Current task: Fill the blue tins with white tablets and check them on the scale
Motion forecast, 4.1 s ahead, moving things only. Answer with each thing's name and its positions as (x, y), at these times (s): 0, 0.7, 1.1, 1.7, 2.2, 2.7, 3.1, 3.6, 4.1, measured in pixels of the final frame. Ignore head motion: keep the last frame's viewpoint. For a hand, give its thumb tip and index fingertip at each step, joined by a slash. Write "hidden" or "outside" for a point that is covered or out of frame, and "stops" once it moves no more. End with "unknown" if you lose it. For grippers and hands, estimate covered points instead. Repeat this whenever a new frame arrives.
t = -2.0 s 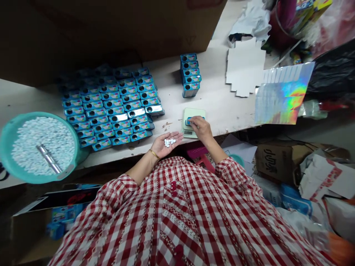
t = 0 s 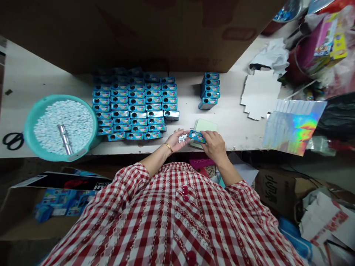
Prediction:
blue tin: (197, 137) (172, 120) stops
blue tin: (209, 103) (209, 103) (207, 103) (217, 138) stops
handful of white tablets: (183, 138) (160, 149) (159, 151) (177, 150) (175, 157) (182, 148) (176, 152) stops
left hand: (183, 130)/(189, 130) (162, 145)/(164, 141) (162, 146)/(165, 142) (179, 144)/(184, 143) (178, 152)/(182, 151) (186, 143)/(192, 142) (180, 147)/(186, 145) stops
right hand: (201, 142)/(199, 133) (181, 123)/(179, 115) (208, 105)/(205, 107) (188, 150)/(186, 144) (179, 158)/(179, 156) (205, 137)/(202, 135) (217, 138)/(214, 135) (217, 144)/(211, 141) (199, 147)/(194, 142)

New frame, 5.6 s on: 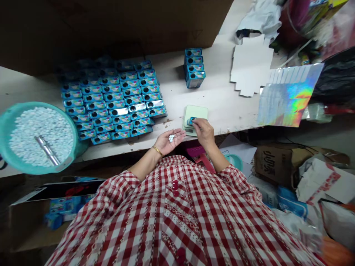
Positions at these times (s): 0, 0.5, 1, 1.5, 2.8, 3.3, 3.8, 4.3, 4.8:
handful of white tablets: (171, 138) (169, 149) (172, 141) hidden hidden hidden hidden hidden hidden
handful of white tablets: hidden hidden hidden hidden hidden hidden hidden (154, 138) (175, 133)
left hand: (174, 131)/(181, 129) (171, 140)/(179, 139) (173, 134)/(180, 132) (170, 137)/(181, 138) (69, 124)/(63, 124) unknown
right hand: (190, 127)/(187, 125) (172, 149)/(169, 148) (196, 122)/(192, 119) (176, 149)/(173, 149) (155, 151)/(152, 149) (155, 154)/(153, 153) (155, 155)/(153, 154) (157, 144)/(153, 138) (179, 135)/(176, 132)

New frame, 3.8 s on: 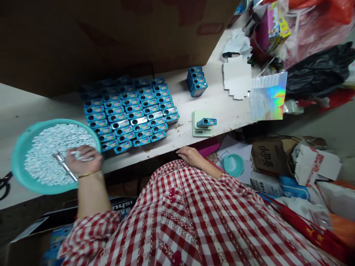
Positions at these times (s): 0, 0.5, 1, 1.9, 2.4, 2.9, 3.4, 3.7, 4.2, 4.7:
handful of white tablets: hidden (175, 139) (192, 132) (188, 140) (183, 147) (185, 144) (189, 140) (186, 147) (187, 145) (190, 136)
right hand: (178, 155)/(175, 154) (180, 143)/(175, 139) (196, 134)/(192, 132) (198, 139)/(194, 138) (188, 149)/(184, 148) (190, 144)/(189, 146) (204, 130)/(200, 129) (192, 146)/(186, 143) (192, 142)/(189, 141) (209, 121)/(205, 121)

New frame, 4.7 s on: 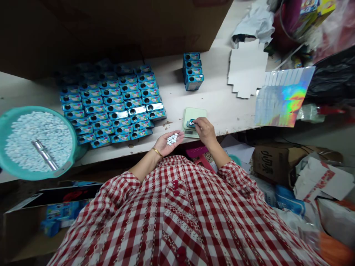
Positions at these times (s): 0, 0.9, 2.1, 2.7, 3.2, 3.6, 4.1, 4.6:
blue tin: (191, 123) (191, 123) (191, 123) (191, 123) (193, 124) (157, 121) stops
blue tin: (194, 81) (194, 81) (194, 81) (194, 81) (194, 81) (194, 81) (191, 83) (189, 123)
handful of white tablets: (172, 139) (164, 146) (173, 146) (169, 152) (166, 146) (151, 147) (151, 148) (168, 142)
left hand: (174, 133)/(179, 131) (165, 142)/(171, 137) (174, 141)/(181, 135) (172, 148)/(178, 143) (168, 138)/(171, 139) (153, 140)/(155, 140) (152, 140)/(154, 140) (169, 135)/(174, 134)
right hand: (196, 124)/(192, 123) (203, 130)/(207, 120) (185, 142)/(181, 139) (182, 144)/(180, 145) (196, 129)/(195, 120) (168, 122)/(165, 117) (194, 85)/(193, 87) (185, 131)/(184, 128)

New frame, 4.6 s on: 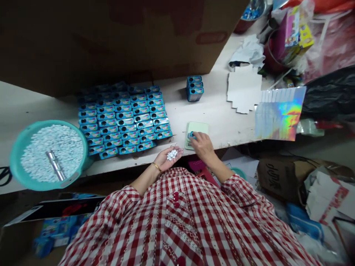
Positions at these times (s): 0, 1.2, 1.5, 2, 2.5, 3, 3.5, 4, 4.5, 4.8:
handful of white tablets: (172, 154) (172, 161) (172, 162) (175, 157) (175, 156) (174, 156) (171, 164) (174, 159) (175, 154) (174, 152)
left hand: (173, 148)/(178, 146) (177, 152)/(181, 152) (176, 153)/(181, 153) (178, 150)/(183, 150) (177, 149)/(182, 148) (176, 149)/(182, 148) (173, 154)/(181, 152) (176, 150)/(182, 147) (177, 145)/(184, 142) (176, 143)/(183, 141)
right hand: (189, 144)/(187, 140) (175, 162)/(173, 161) (175, 163)/(172, 161) (193, 143)/(189, 142) (201, 135)/(196, 133) (195, 137)/(193, 135) (174, 164)/(171, 161) (178, 156)/(176, 156) (197, 137)/(195, 136) (197, 136)/(194, 136)

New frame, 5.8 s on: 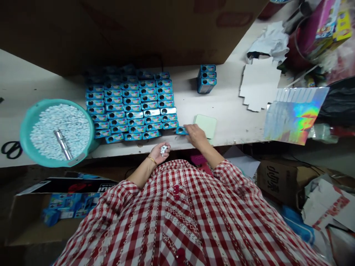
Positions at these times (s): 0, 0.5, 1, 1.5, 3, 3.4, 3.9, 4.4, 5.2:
blue tin: (181, 131) (170, 133) stops
blue tin: (207, 84) (208, 83) (203, 118) (210, 130) stops
handful of white tablets: (164, 150) (160, 147) (169, 147) (171, 151) (178, 150) (180, 149) (181, 148) (184, 144) (171, 150)
left hand: (167, 142)/(168, 143) (163, 141)/(164, 141) (171, 139)/(173, 139) (174, 144)/(180, 142) (181, 142)/(188, 140) (178, 144)/(187, 144) (183, 143)/(187, 141) (184, 140)/(189, 138) (172, 148)/(175, 144)
right hand: (186, 134)/(184, 127) (203, 93)/(202, 88) (208, 120)/(206, 120) (175, 154)/(172, 147) (193, 140)/(189, 136) (176, 158)/(173, 154) (183, 150)/(178, 147) (206, 131)/(201, 127) (212, 132)/(217, 121)

